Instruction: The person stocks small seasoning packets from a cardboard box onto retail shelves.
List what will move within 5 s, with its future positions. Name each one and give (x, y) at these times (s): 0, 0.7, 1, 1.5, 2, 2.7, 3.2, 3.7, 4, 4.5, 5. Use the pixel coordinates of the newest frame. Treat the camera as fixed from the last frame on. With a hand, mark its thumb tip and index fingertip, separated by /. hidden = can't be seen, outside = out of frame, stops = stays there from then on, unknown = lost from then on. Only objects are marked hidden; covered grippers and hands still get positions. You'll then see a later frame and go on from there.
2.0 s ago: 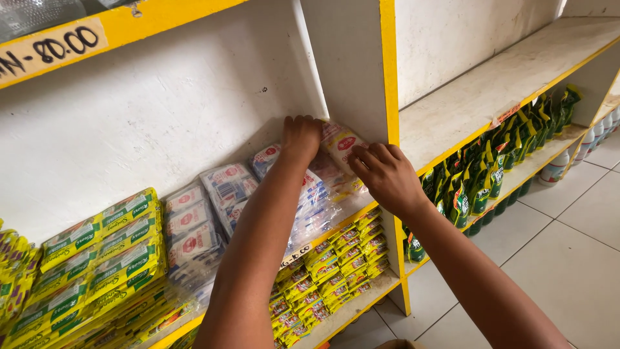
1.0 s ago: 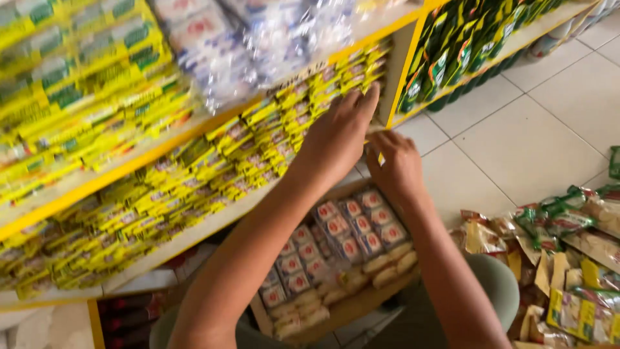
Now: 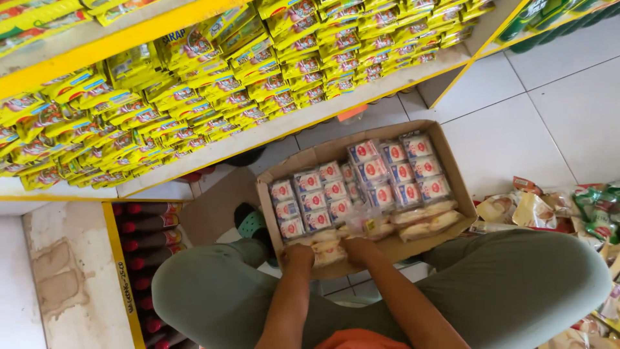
yellow-and-red seasoning packet bundle: (327, 253) (333, 249) (335, 241) (339, 221) (337, 181) hidden hidden outside outside outside outside
left hand: (320, 248)/(314, 239) (328, 256)/(314, 248) (315, 221)/(314, 233) (320, 211)/(312, 206) (305, 181)/(308, 165) outside outside outside outside outside outside
right hand: (346, 247)/(340, 243) (353, 242)/(350, 239) (361, 227)/(356, 226) (360, 216)/(359, 218) (371, 186)/(368, 180) outside outside outside outside outside outside

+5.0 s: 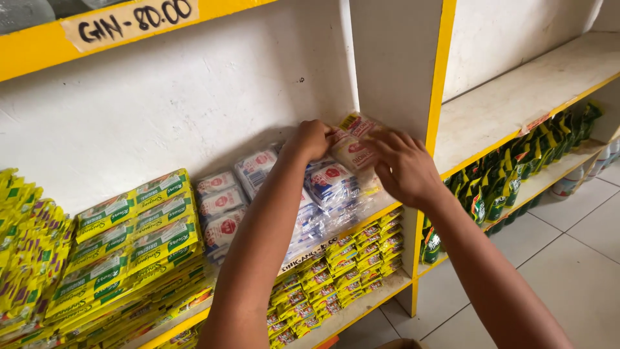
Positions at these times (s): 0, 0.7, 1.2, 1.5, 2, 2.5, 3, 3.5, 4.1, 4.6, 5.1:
yellow-and-red seasoning packet bundle: (353, 151) (351, 151) (345, 141) (341, 152) stops
left hand: (338, 137)/(333, 137) (326, 142)/(332, 135) (323, 155)/(312, 145) (328, 167)/(309, 156) (314, 166)/(299, 162) outside/(324, 316) outside outside outside outside outside
right hand: (379, 164)/(365, 142) (354, 144)/(352, 138) (360, 152)/(357, 136) (359, 161)/(356, 152) (355, 166)/(353, 152) (342, 332)/(336, 320) outside outside outside outside outside

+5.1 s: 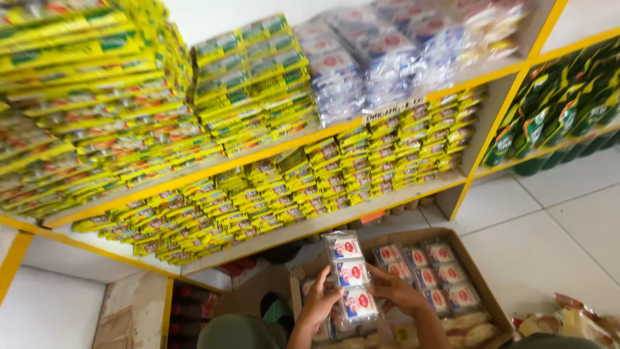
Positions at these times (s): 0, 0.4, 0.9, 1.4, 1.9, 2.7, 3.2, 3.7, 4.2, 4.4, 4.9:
blue-and-white seasoning packet bundle: (352, 274) (370, 270) (384, 117) (346, 35) (341, 37) (352, 35) (348, 36) (361, 15) stops
blue-and-white seasoning packet bundle: (362, 275) (362, 275) (362, 275) (362, 275) (362, 275) (362, 275) (362, 275) (362, 275) (362, 275) (362, 275) (363, 288)
left hand: (342, 289)/(331, 265) (345, 278)/(332, 241) (346, 144)/(333, 98) (323, 36)/(312, 43) (312, 41)/(302, 38) (322, 38)/(322, 39) (315, 41)/(316, 42) (376, 178)/(377, 159) (362, 281)/(360, 275) (364, 300)/(362, 294) (368, 318)/(358, 304)
right hand: (369, 288)/(365, 264) (389, 273)/(380, 232) (416, 129)/(404, 93) (374, 38)/(364, 19) (366, 42)/(363, 30) (369, 78)/(360, 64) (376, 82)/(355, 56) (404, 195)/(396, 183) (375, 294)/(368, 288) (376, 309)/(371, 300) (384, 318)/(383, 305)

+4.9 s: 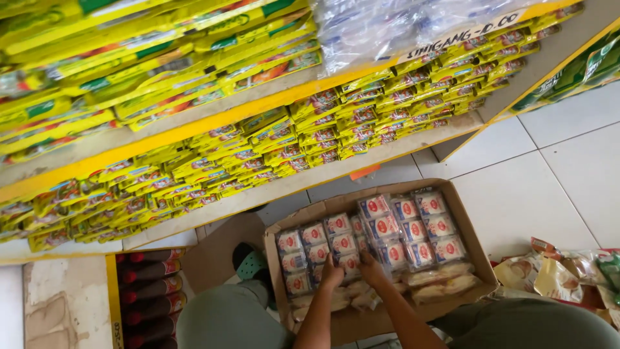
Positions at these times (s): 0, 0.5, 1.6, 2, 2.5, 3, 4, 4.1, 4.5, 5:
blue-and-white seasoning packet bundle: (343, 244) (348, 251) (418, 250) outside outside outside outside outside hidden hidden
left hand: (343, 263)/(334, 249) (339, 263)/(328, 250) (366, 239)/(350, 198) (533, 184)/(509, 130) outside outside outside outside outside (372, 247)/(370, 238)
right hand: (359, 263)/(359, 249) (356, 263)/(357, 249) (406, 241)/(407, 201) (568, 161)/(568, 94) outside outside outside outside outside (400, 240)/(397, 231)

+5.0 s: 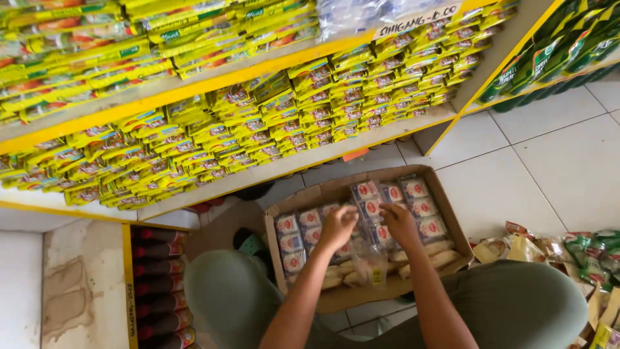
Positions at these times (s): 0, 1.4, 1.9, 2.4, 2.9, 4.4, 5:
blue-and-white seasoning packet bundle: (291, 242) (303, 242) (304, 238) (324, 219) (418, 209) outside outside
left hand: (358, 217)/(357, 212) (307, 256)/(292, 256) (309, 253)/(302, 247) (321, 237)/(308, 225) (372, 224)/(354, 192) outside outside
right hand: (382, 213)/(380, 207) (319, 270)/(318, 260) (322, 251)/(322, 247) (340, 241)/(342, 226) (407, 244)/(410, 215) outside outside

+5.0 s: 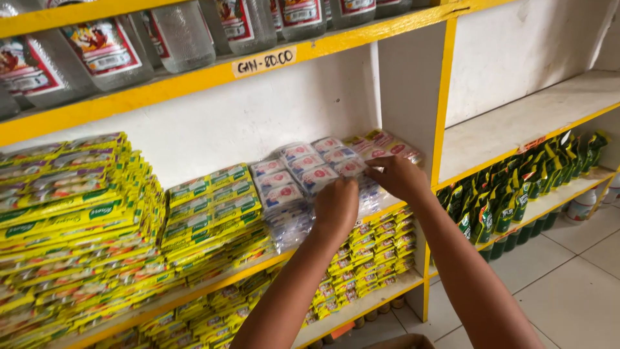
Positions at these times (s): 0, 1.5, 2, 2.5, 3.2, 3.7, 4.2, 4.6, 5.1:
blue-and-white seasoning packet bundle: (342, 161) hidden hidden hidden hidden hidden hidden (320, 157) (320, 157)
blue-and-white seasoning packet bundle: outside outside outside outside outside outside outside outside (315, 324)
left hand: (349, 189)/(349, 192) outside outside outside outside outside outside outside outside/(284, 339)
right hand: (368, 172)/(369, 164) outside outside outside outside outside outside outside outside/(332, 327)

